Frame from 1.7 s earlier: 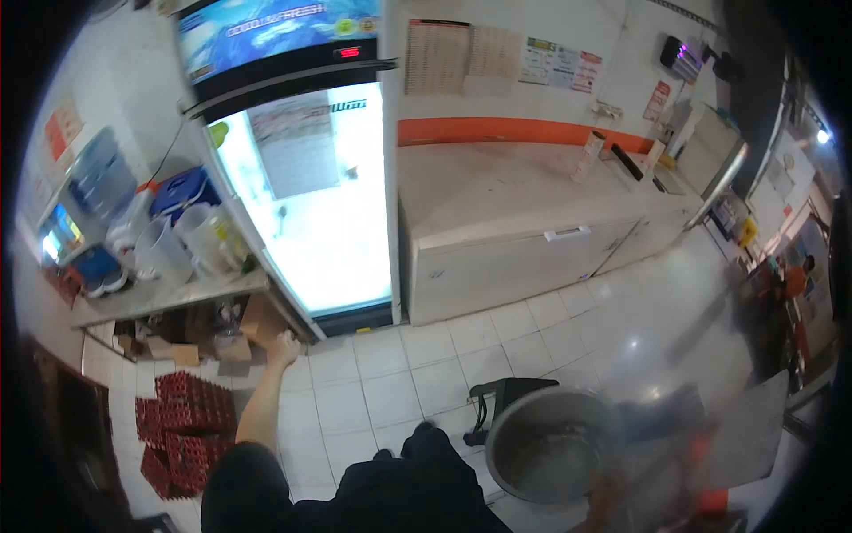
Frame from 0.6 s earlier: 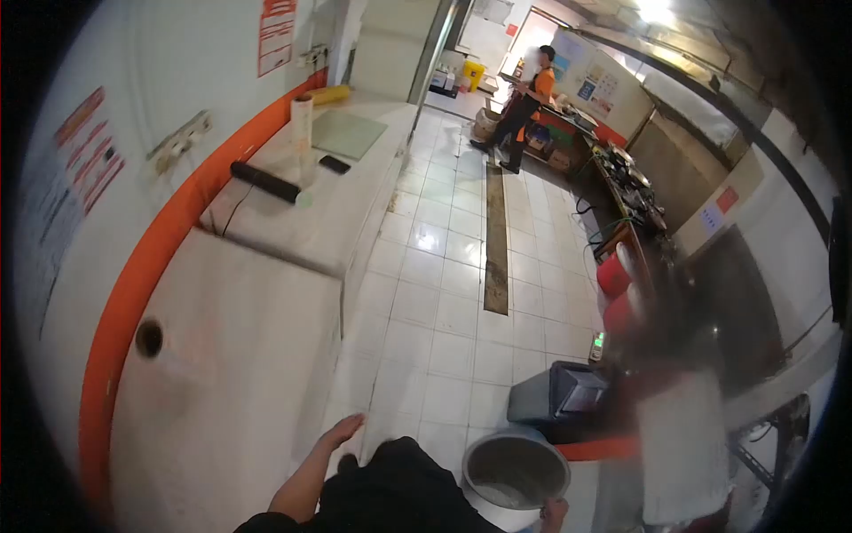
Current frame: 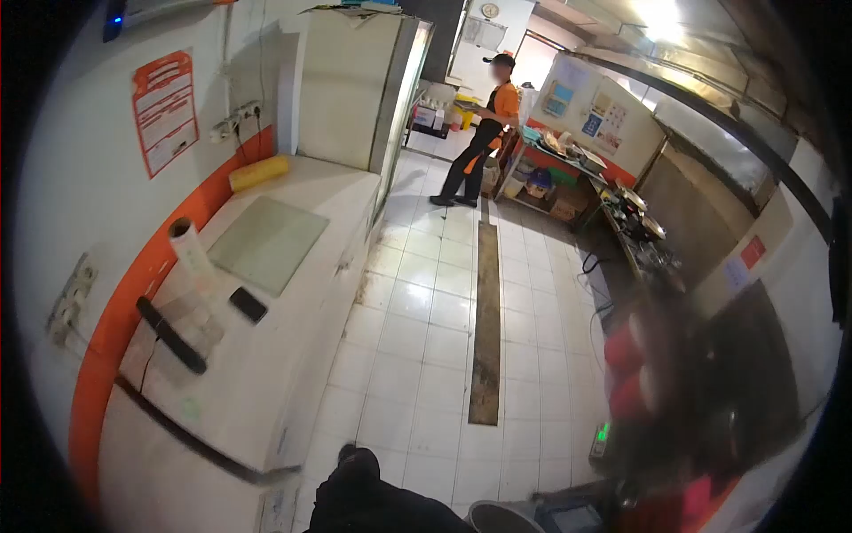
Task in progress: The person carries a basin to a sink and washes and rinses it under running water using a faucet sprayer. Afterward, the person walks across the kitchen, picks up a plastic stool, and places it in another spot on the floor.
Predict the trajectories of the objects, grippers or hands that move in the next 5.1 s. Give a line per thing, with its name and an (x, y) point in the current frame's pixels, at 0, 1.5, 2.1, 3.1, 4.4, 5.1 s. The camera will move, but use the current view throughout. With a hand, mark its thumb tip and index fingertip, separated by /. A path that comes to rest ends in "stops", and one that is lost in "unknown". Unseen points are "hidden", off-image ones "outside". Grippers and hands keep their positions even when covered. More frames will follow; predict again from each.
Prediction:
large grey metal basin: (503, 520) (536, 208) (528, 162) (479, 85) (431, 58) (433, 58)
left hand: (280, 505)/(278, 511) (429, 219)/(429, 222) (463, 141)/(461, 144) (455, 102)/(453, 103) (431, 112)/(428, 115) (441, 81)/(436, 83)
right hand: (516, 472)/(520, 473) (548, 207)/(549, 212) (533, 161)/(533, 163) (488, 80)/(488, 81) (437, 47)/(436, 47) (432, 47)/(430, 47)

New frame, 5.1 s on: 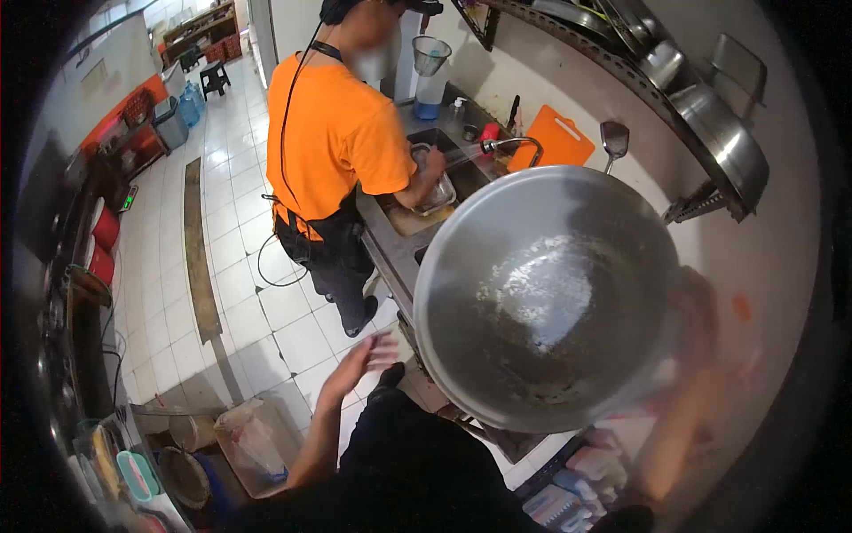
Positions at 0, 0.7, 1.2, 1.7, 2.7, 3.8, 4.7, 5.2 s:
large grey metal basin: (549, 298) (492, 268) (467, 278) (452, 292) (457, 308) (474, 291) (425, 113) (430, 127)
left hand: (368, 334)/(389, 332) (409, 264)/(418, 253) (398, 253)/(403, 241) (393, 253)/(392, 244) (358, 396)/(362, 390) (416, 306)/(411, 299) (398, 96)/(403, 88) (406, 105)/(411, 104)
right hand: (683, 279)/(679, 271) (574, 289)/(577, 297) (534, 314)/(539, 324) (515, 324)/(528, 314) (507, 359)/(510, 356) (504, 349)/(506, 343) (511, 178)/(519, 179) (503, 137)/(499, 135)

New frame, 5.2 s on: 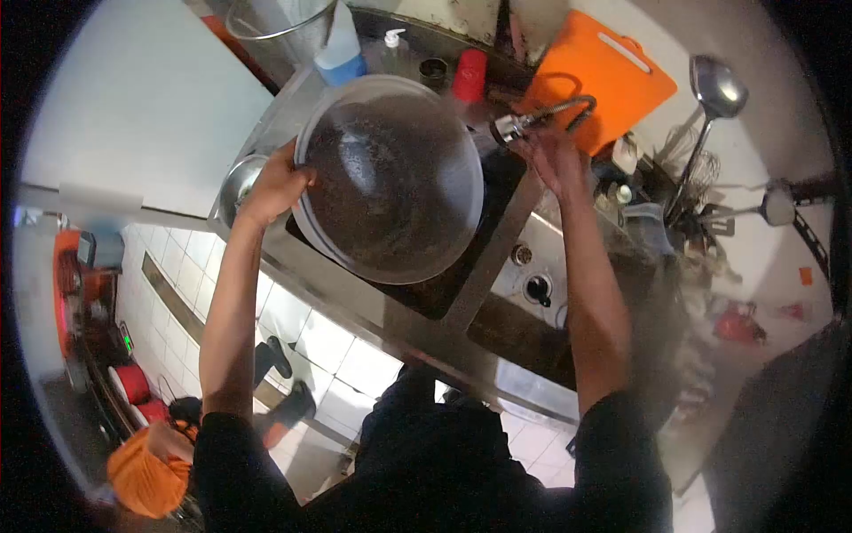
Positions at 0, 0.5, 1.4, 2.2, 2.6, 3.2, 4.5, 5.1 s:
large grey metal basin: (389, 180) (507, 236) (529, 239) (524, 233) (518, 237) (530, 249) (516, 222) (521, 223)
flexible chrome faucet sprayer: (539, 116) (570, 152) (557, 147) (555, 142) (555, 142) (562, 138) (600, 161) (578, 155)
left hand: (310, 171)/(317, 147) (411, 220)/(417, 183) (453, 237)/(439, 220) (439, 246)/(441, 233) (437, 243)/(437, 237) (453, 271)/(441, 231) (449, 252)/(435, 204) (455, 255)/(444, 205)
right hand: (534, 119)/(522, 111) (559, 167)/(559, 157) (540, 175)/(535, 181) (441, 241)/(429, 252) (456, 287)/(460, 280) (534, 173)/(537, 171) (595, 205)/(608, 187) (566, 326)/(571, 320)

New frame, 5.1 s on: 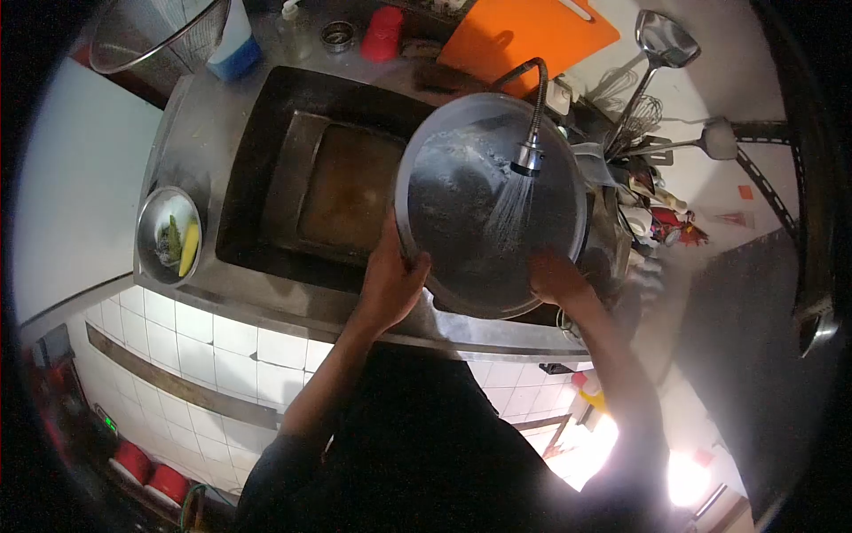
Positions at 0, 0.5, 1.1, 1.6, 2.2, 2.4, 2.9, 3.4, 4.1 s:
flexible chrome faucet sprayer: (537, 123) (537, 123) (537, 123) (537, 123) (534, 121) (533, 121) (549, 120) (559, 119) (541, 119)
right hand: (536, 281)/(539, 273) (528, 261)/(528, 256) (527, 253)/(526, 252) (538, 241)/(537, 237) (532, 149)/(538, 134) (523, 142)/(530, 140) (535, 156)/(549, 141) (554, 165)/(569, 133) (541, 246)/(542, 239)

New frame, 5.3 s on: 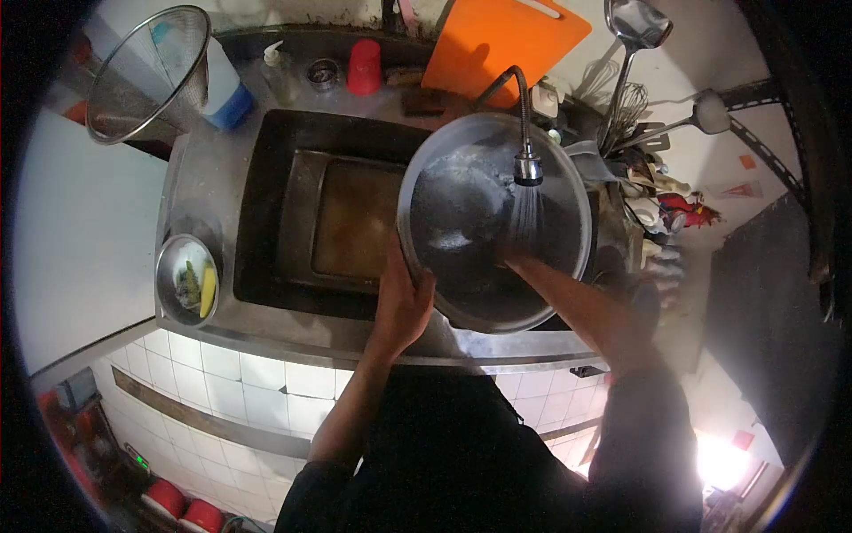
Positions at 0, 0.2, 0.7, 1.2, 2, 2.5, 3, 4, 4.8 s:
right hand: (487, 250)/(491, 248) (460, 247)/(463, 239) (444, 207)/(455, 181) (428, 224)/(422, 207) (415, 177)/(396, 180) (417, 190)/(401, 197) (429, 240)/(419, 245) (526, 142)/(536, 132) (535, 151)/(548, 139)

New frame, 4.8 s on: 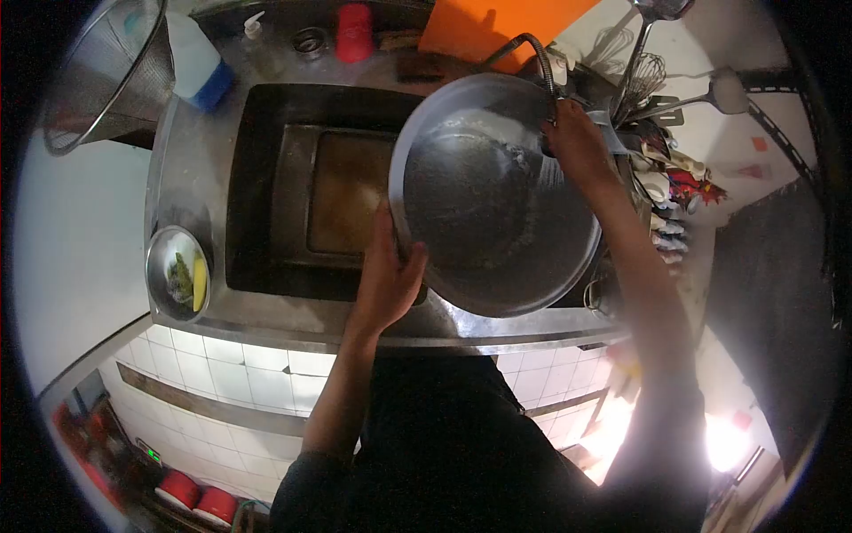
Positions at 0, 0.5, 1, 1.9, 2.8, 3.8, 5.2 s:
flexible chrome faucet sprayer: (552, 93) (541, 96) (536, 96) stops
left hand: (421, 238)/(399, 189) (421, 238)/(395, 189) (418, 238)/(392, 188) (426, 235)/(393, 172) (421, 236)/(376, 173) (422, 234)/(387, 173) (428, 239)/(384, 182)
right hand: (548, 121)/(561, 107) (538, 130)/(554, 107) (534, 151)/(540, 119) (454, 107)/(426, 100) (527, 210)/(528, 196) (454, 194)/(455, 168) (470, 202)/(483, 174)

